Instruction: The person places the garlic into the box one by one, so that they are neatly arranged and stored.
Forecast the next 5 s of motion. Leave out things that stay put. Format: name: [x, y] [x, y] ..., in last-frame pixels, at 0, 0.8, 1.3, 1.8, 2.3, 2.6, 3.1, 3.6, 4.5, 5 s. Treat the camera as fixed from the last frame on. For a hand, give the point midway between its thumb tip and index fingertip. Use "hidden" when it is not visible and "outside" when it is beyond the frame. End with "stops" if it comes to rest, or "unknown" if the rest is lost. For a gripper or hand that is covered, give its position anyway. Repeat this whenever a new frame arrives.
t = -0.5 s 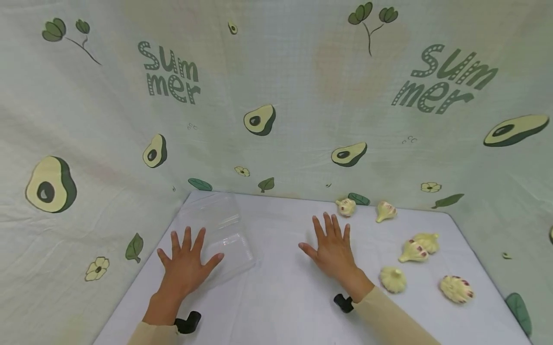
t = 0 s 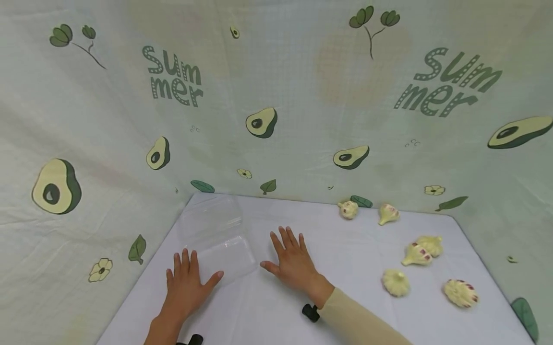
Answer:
clear plastic clamshell box: [221, 240] [236, 249] [269, 250] [295, 245] stops
left hand: [205, 266] [218, 273] [250, 270] unknown
right hand: [268, 251] [267, 270] [300, 282] [324, 279] stops

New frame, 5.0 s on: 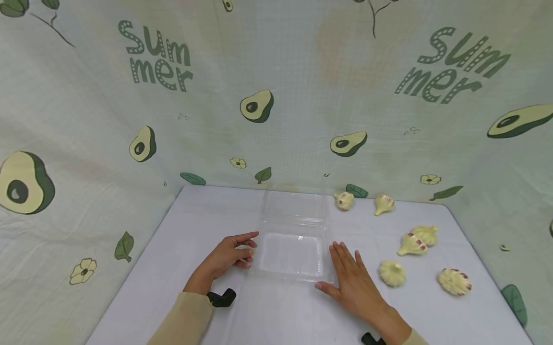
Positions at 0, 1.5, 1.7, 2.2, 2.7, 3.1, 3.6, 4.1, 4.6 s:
pale garlic bulb: [392, 274] [393, 273] [391, 271] [384, 256] [363, 240] [348, 235] [335, 229] [306, 224] [281, 234]
right hand: [327, 268] [393, 271] [391, 270] [384, 258] [364, 240] [351, 235] [337, 228] [307, 222] [281, 233]

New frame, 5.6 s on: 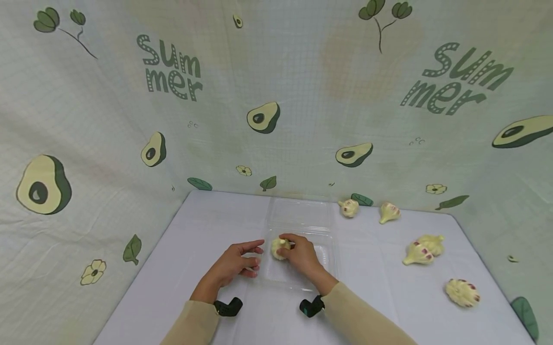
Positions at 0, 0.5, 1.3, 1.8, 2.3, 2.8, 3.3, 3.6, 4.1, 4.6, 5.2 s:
right hand: [279, 248] [278, 248] [278, 247] [279, 248] [280, 246] [304, 238] [375, 237] [421, 251] [468, 267] [477, 288] [469, 290]

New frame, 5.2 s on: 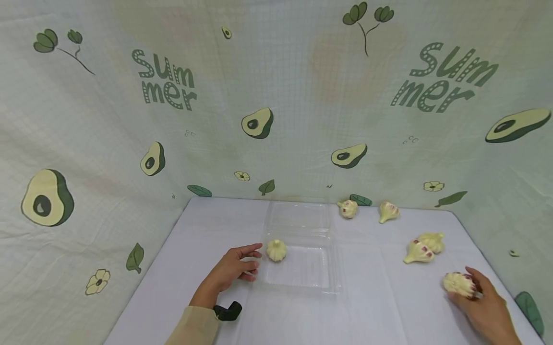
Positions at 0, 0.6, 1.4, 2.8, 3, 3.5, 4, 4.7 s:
purple-streaked garlic bulb: [459, 285] [438, 268] [399, 250] [376, 244] [375, 244] [376, 244] [375, 242] [361, 238]
right hand: [470, 286] [451, 265] [407, 252] [381, 246] [379, 245] [379, 245] [378, 243] [370, 237]

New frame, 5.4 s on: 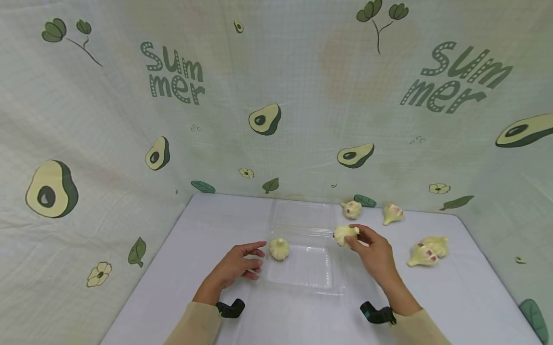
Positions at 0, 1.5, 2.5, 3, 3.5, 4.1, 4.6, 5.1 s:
purple-streaked garlic bulb: [345, 236] [300, 251] stops
right hand: [352, 234] [303, 250] [302, 250] [300, 249] [302, 250] [307, 240] [349, 226] [409, 229]

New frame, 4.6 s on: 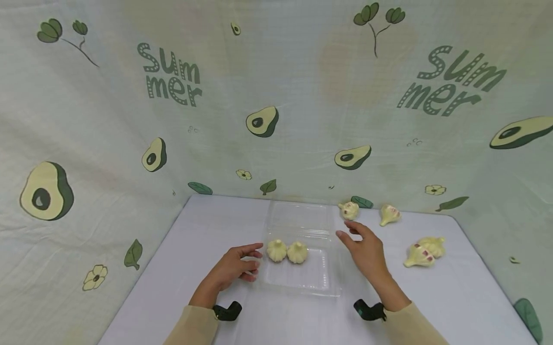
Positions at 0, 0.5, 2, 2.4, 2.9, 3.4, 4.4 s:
purple-streaked garlic bulb: [419, 256] [419, 256] [401, 249] [409, 247] [404, 241] [393, 236] [362, 230]
right hand: [346, 230] [405, 232] [403, 249] [411, 248] [405, 239] [400, 236] [369, 226]

